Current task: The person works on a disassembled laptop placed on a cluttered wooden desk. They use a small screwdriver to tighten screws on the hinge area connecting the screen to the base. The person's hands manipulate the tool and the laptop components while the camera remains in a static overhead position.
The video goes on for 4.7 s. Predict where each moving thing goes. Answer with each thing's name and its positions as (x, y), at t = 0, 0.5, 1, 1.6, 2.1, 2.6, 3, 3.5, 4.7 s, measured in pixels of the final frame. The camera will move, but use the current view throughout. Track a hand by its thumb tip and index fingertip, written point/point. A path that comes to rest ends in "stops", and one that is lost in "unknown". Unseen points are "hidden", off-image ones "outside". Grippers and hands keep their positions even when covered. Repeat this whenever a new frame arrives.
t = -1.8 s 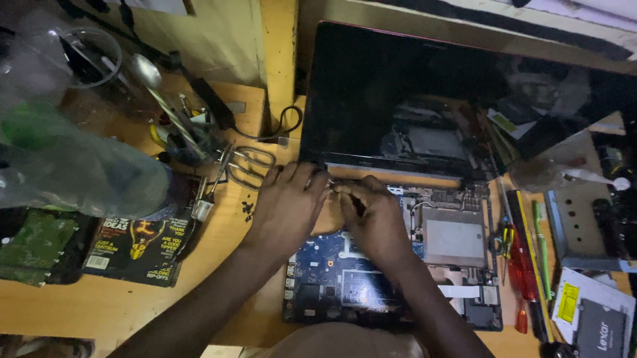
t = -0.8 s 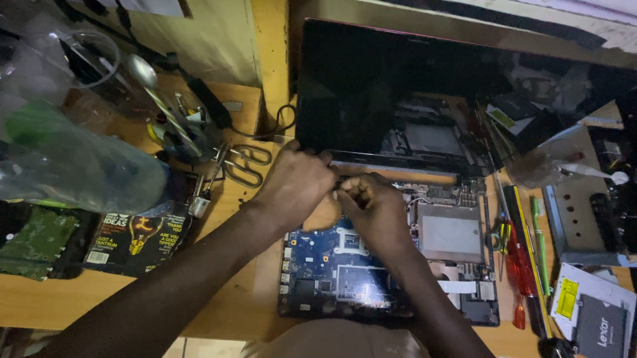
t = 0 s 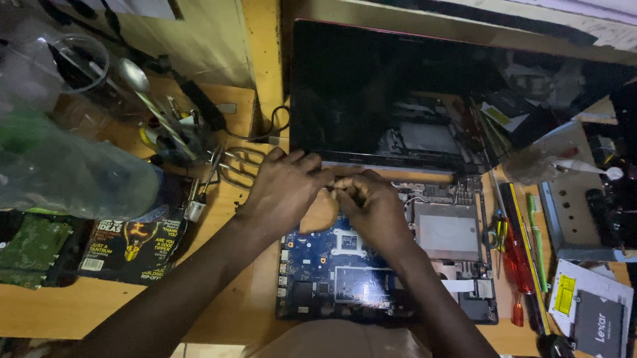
left hand: (317, 182)/(327, 181) (315, 186)/(321, 187) (319, 186)/(320, 187) (317, 200)/(321, 192) (331, 192)/(324, 184) (325, 193)/(323, 185) (309, 200)/(324, 188) (306, 201)/(324, 186) (303, 203)/(322, 194)
right hand: (337, 191)/(338, 190) (336, 184)/(325, 178) (337, 187)/(336, 187) (340, 195)/(342, 192) (332, 199)/(339, 194) (338, 205)/(342, 201) (327, 201)/(339, 194) (332, 206)/(340, 196) (336, 191)/(337, 191)

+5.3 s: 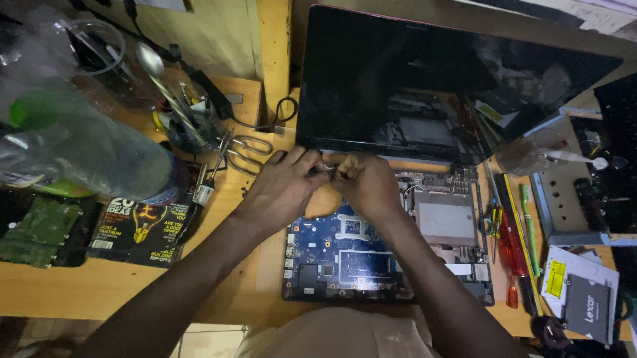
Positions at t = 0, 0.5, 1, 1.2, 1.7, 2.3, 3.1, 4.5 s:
left hand: (309, 187)/(328, 180) (307, 189)/(320, 173) (312, 196)/(329, 177) (313, 205)/(331, 187) (303, 209)/(333, 186) (309, 201)/(328, 181) (311, 192)/(329, 175) (325, 186)/(326, 170)
right hand: (334, 176)/(340, 176) (338, 180)/(335, 177) (345, 179)/(341, 174) (339, 183)/(337, 180) (346, 180)/(340, 177) (343, 185)/(341, 186) (345, 186)/(346, 176) (342, 175)/(344, 176)

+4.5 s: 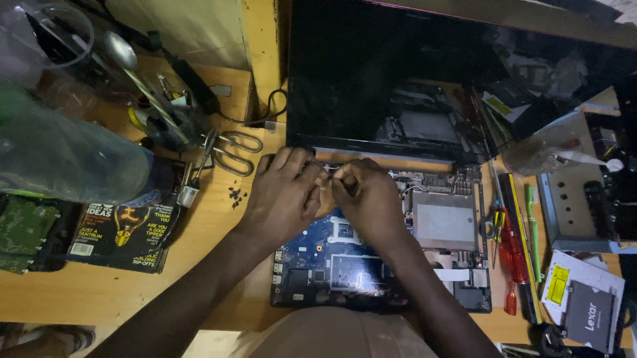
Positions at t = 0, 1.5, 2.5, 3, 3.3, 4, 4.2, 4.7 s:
right hand: (334, 179)/(337, 180) (340, 205)/(334, 197) (340, 198)/(334, 188) (329, 171)/(326, 160) (335, 172)/(328, 163) (333, 175)/(332, 162) (327, 173)/(333, 164) (335, 175)/(339, 170)

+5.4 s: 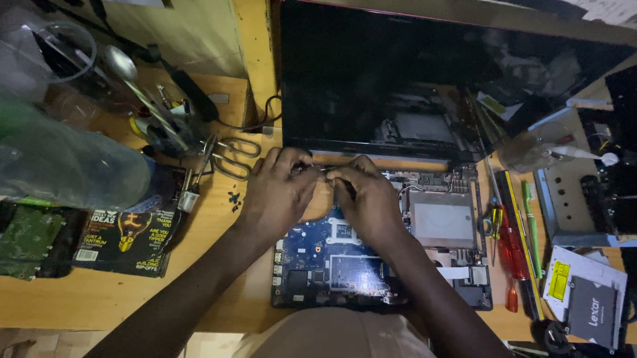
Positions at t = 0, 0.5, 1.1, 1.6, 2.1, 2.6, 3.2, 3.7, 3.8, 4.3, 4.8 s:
left hand: (310, 185)/(318, 176) (311, 182)/(318, 178) (311, 185)/(313, 165) (310, 184)/(314, 172) (311, 181)/(313, 168) (304, 187)/(307, 144) (302, 183)/(306, 167) (300, 186)/(306, 176) (302, 186)/(306, 177) (310, 181)/(311, 173) (314, 173)/(313, 172)
right hand: (335, 182)/(329, 180) (334, 182)/(329, 180) (334, 186)/(327, 181) (349, 183)/(352, 171) (335, 188)/(341, 185) (352, 174)/(350, 174) (329, 177)/(329, 173) (331, 170)/(332, 169) (333, 169)/(333, 167) (338, 165)/(335, 166) (341, 165)/(337, 167)

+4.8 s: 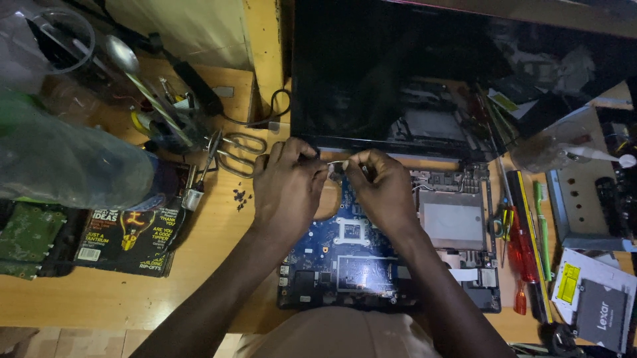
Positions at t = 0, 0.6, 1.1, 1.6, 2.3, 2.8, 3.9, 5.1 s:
thin black and white laptop cable: (336, 163) (337, 165) (340, 166) (333, 173) (325, 174) (323, 174) (330, 171) (328, 172)
left hand: (323, 173)/(322, 171) (320, 176)/(323, 170) (336, 176)/(334, 172) (316, 193)/(318, 188) (318, 189)/(309, 170) (317, 187)/(311, 168) (320, 189)/(316, 180) (322, 188)/(315, 171)
right hand: (351, 166)/(347, 167) (354, 163)/(348, 163) (349, 167)/(345, 171) (344, 171)/(343, 171) (330, 176)/(336, 174) (330, 168)/(331, 171) (338, 170)/(336, 165) (332, 170)/(330, 167)

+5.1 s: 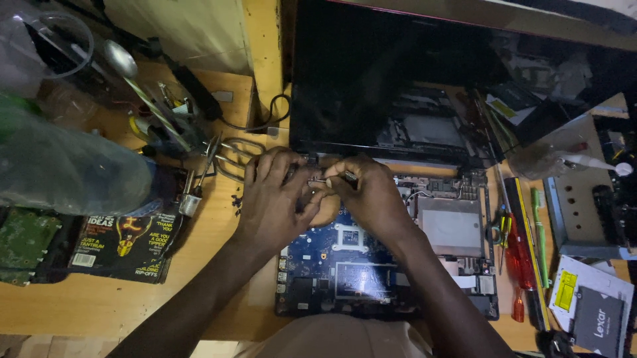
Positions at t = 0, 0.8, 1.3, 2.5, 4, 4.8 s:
left hand: (321, 194)/(314, 177) (319, 198)/(318, 183) (319, 195)/(319, 185) (317, 195)/(320, 185) (316, 197)/(317, 182) (321, 201)/(323, 192)
right hand: (331, 177)/(329, 174) (330, 185)/(333, 173) (337, 186)/(338, 179) (329, 196)/(334, 182) (326, 194)/(331, 189) (337, 180)/(336, 184)

